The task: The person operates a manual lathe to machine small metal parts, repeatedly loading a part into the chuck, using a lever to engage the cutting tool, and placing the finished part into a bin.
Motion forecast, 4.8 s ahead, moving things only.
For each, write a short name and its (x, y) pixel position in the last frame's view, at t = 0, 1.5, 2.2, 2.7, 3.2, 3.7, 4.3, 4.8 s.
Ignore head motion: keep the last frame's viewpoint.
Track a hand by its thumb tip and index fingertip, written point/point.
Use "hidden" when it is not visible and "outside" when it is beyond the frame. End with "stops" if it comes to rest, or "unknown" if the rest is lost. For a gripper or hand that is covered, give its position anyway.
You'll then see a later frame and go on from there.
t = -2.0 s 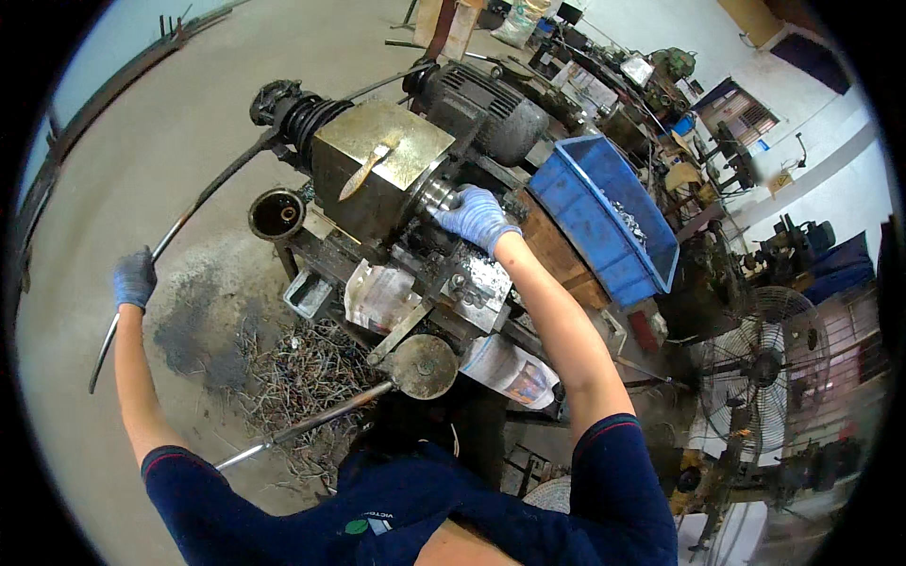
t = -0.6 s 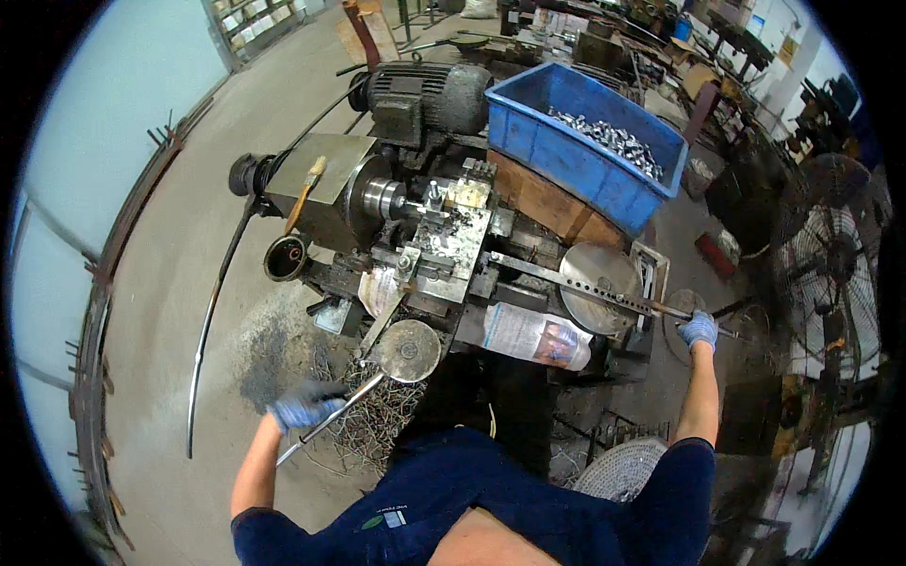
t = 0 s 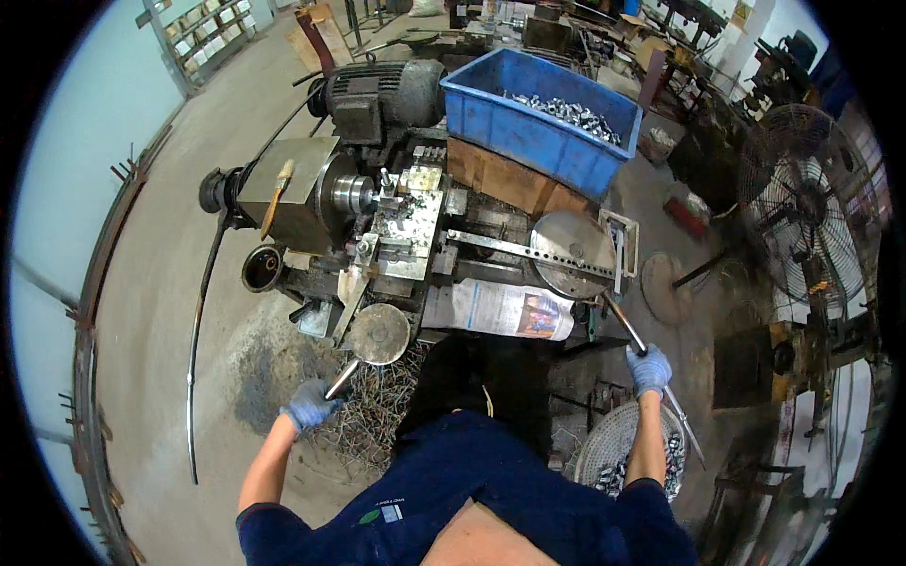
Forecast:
long curved clamping lever: (197, 325) (197, 325) (196, 320) (198, 325) (226, 310) (216, 302) (208, 274) (206, 294)
steel feed lever with round hub: (334, 389) (312, 416) stops
steel feed lever with large disc: (644, 354) (674, 271) stops
left hand: (341, 403)/(340, 392) (318, 322)/(313, 322) (198, 320)/(190, 314) (198, 358)/(196, 370) (232, 361)/(229, 369) (223, 347)/(223, 348) (216, 328)/(207, 340) (218, 343)/(216, 345)
right hand: (628, 349)/(645, 354) (607, 361)/(618, 360) (380, 203)/(391, 183) (358, 227)/(365, 201) (359, 211)/(378, 191) (554, 141)/(570, 116) (618, 457)/(630, 465) (606, 456)/(621, 463)

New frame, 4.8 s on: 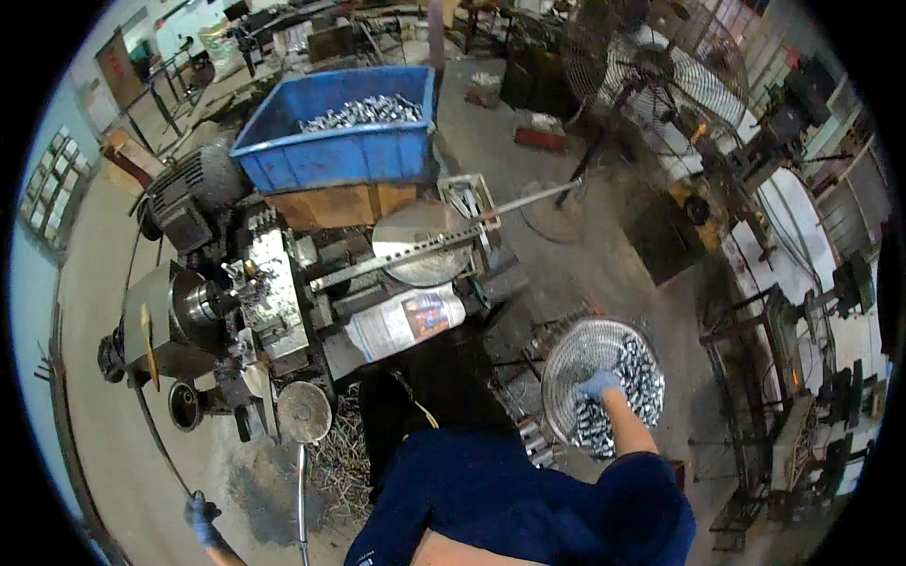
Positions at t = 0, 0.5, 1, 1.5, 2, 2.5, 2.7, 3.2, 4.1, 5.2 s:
long curved clamping lever: (160, 453) (162, 440) (175, 466) (183, 474) (172, 473) (162, 488) (155, 483) (162, 492) stops
steel feed lever with round hub: (302, 509) (302, 509) (302, 509) (302, 509) (302, 509) (302, 509) (302, 509) (302, 509) (302, 509) (297, 482)
steel feed lever with large disc: (535, 197) (535, 197) (535, 197) (535, 197) (535, 197) (535, 197) (535, 197) (535, 197) (544, 210) (557, 267)
lathe tool slide: (272, 290) (272, 290) (272, 290) (272, 290) (272, 290) (272, 290) (272, 290) (272, 290) (290, 289) (269, 301)
small metal part: hidden hidden (374, 231) hidden hidden hidden hidden (232, 290) stops
left hand: (196, 491)/(197, 493) (199, 486)/(200, 485) (216, 503)/(216, 505) (230, 516)/(228, 519) (226, 516)/(223, 522) (190, 522)/(189, 523) (178, 515)/(176, 517) (244, 437)/(239, 434) (292, 493)/(286, 478) (312, 489)/(307, 483)
right hand: (578, 388)/(596, 385) (598, 323)/(593, 330) (387, 249)/(382, 250) (239, 330)/(235, 289) (225, 327)/(231, 298) (205, 322)/(220, 293) (211, 321)/(228, 288) (356, 262)/(363, 244) (533, 224)/(543, 204) (545, 269)/(557, 255)

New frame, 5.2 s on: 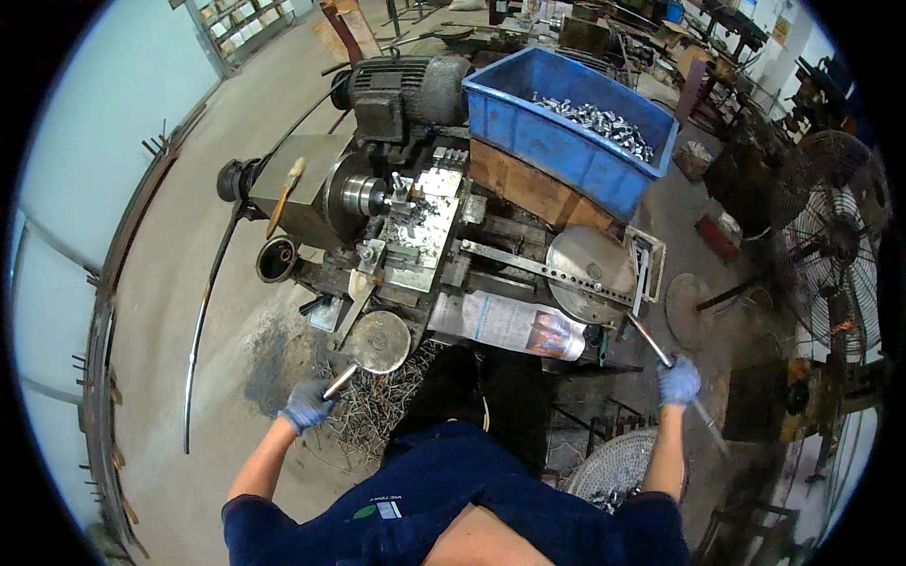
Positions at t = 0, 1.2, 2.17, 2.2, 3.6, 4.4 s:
long curved clamping lever: (200, 311) (200, 311) (223, 308) (227, 310) (225, 271) (215, 345)
steel feed lever with round hub: (331, 392) (313, 413) stops
steel feed lever with large disc: (671, 368) (701, 299) stops
left hand: (335, 401)/(333, 393) (331, 313)/(323, 311) (238, 347)/(228, 352) (240, 350)/(230, 355) (231, 312)/(228, 316) (408, 292)/(421, 291)
right hand: (660, 362)/(677, 357) (618, 381)/(627, 379) (374, 231)/(382, 204) (373, 232)/(381, 206) (620, 491)/(633, 489) (520, 360)/(514, 338)

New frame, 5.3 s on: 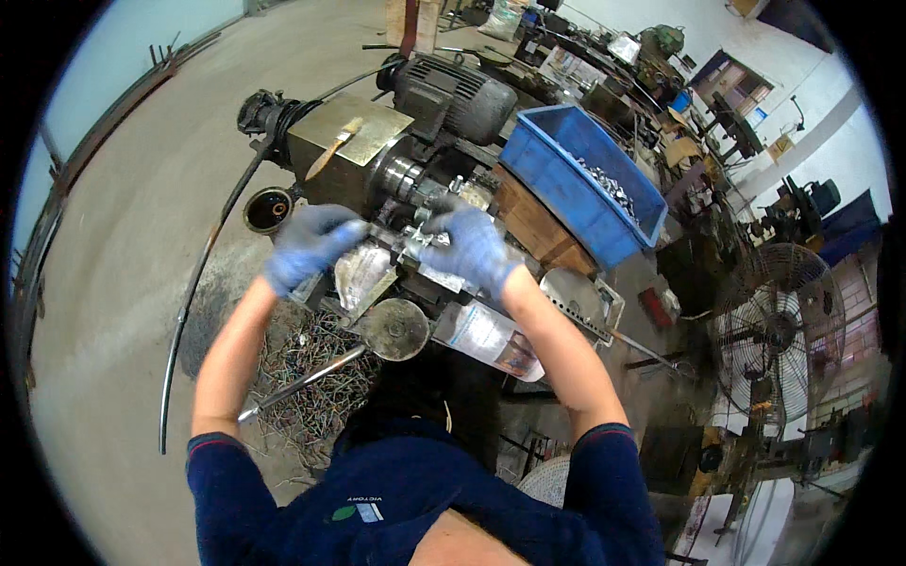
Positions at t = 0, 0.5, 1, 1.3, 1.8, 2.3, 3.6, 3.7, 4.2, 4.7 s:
long curved clamping lever: (190, 294) (201, 262) (174, 249) (166, 238) (187, 247) stops
steel feed lever with round hub: (304, 382) (304, 382) (304, 382) (304, 382) (304, 382) (304, 382) (322, 364) (323, 368) (303, 385) (303, 385)
steel feed lever with large disc: (648, 352) (648, 352) (648, 352) (648, 352) (648, 352) (646, 356) (634, 394) (641, 358) (650, 337) (650, 337)
lathe tool slide: (450, 248) (450, 248) (450, 248) (450, 248) (450, 248) (450, 248) (464, 231) (464, 231) (456, 238) (456, 238)
small metal part: (423, 216) hidden hidden hidden (424, 192) stops
left hand: (364, 227)/(358, 229) (184, 313)/(179, 312) (163, 275)/(162, 272) (165, 254)/(162, 249) (284, 280)/(282, 272) (276, 312)/(274, 303) (310, 379)/(308, 369) (312, 381)/(311, 370) (279, 281)/(273, 272) (315, 279)/(306, 274)
right hand: (416, 247)/(427, 231) (396, 211)/(421, 195) (400, 182)/(421, 181) (405, 180)/(425, 177) (593, 347)/(599, 349) (624, 357)/(643, 342) (617, 384)/(630, 382) (631, 352)/(643, 351) (584, 382)/(599, 380) (574, 400)/(583, 400)

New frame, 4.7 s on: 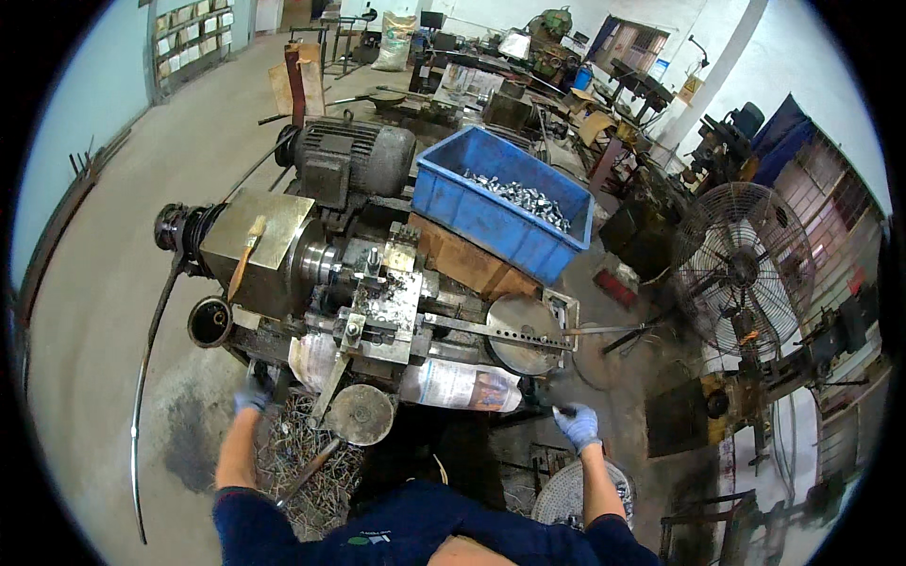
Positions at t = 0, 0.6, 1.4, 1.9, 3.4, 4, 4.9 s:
long curved clamping lever: (142, 385) (135, 389) (164, 375) (182, 359) (171, 394) (164, 395) (150, 382)
small metal part: hidden hidden hidden hidden (607, 478) (379, 279) (336, 269)
left hand: (270, 378)/(260, 375) (134, 355)/(130, 350) (175, 406)/(174, 405) (166, 387)/(168, 391) (165, 399)/(164, 399) (177, 434)/(167, 429) (161, 434)/(153, 430)
right hand: (554, 411)/(564, 407) (347, 298)/(356, 270) (442, 220)/(465, 224) (601, 354)/(608, 348) (616, 470)/(608, 473) (384, 321)/(385, 304) (311, 260)/(333, 262)

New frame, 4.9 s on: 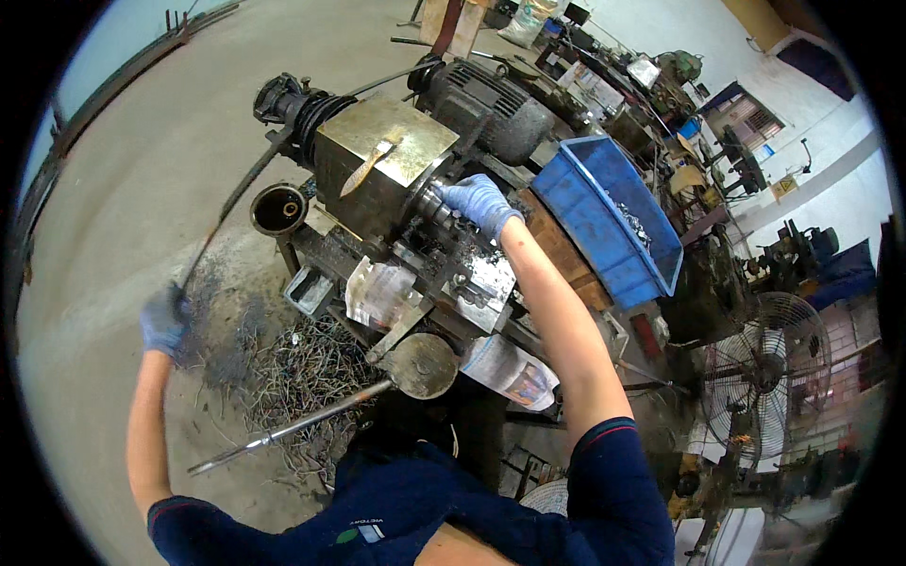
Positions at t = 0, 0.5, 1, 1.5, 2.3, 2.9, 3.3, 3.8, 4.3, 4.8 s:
long curved clamping lever: (207, 243) (209, 249) (161, 228) (181, 252) stops
steel feed lever with round hub: (294, 424) (294, 424) (294, 424) (294, 424) (294, 424) (316, 394) (318, 392) (325, 396) (315, 410) (315, 410)
steel feed lever with large disc: (648, 376) (648, 376) (648, 376) (648, 376) (642, 375) (611, 441) (606, 444) (642, 363) stops
lathe tool slide: (477, 280) (477, 280) (477, 280) (477, 280) (448, 252) (466, 254) (467, 255) (474, 257) (471, 266) (471, 266)
left hand: (183, 300)/(176, 293) (192, 307)/(184, 296) (126, 265)/(128, 248) (277, 286)/(274, 276) (283, 379)/(284, 362) (313, 406)/(311, 393) (312, 405)/(317, 390) (324, 416)/(310, 405) (307, 283)/(294, 274) (295, 288)/(290, 285)
right hand: (434, 191)/(451, 202) (432, 175)/(444, 189) (435, 179)/(447, 196) (577, 302)/(583, 300) (620, 379)/(636, 364) (593, 431)/(600, 440) (586, 431)/(595, 437) (622, 361)/(644, 351) (582, 432)/(594, 432) (602, 367)/(609, 365)

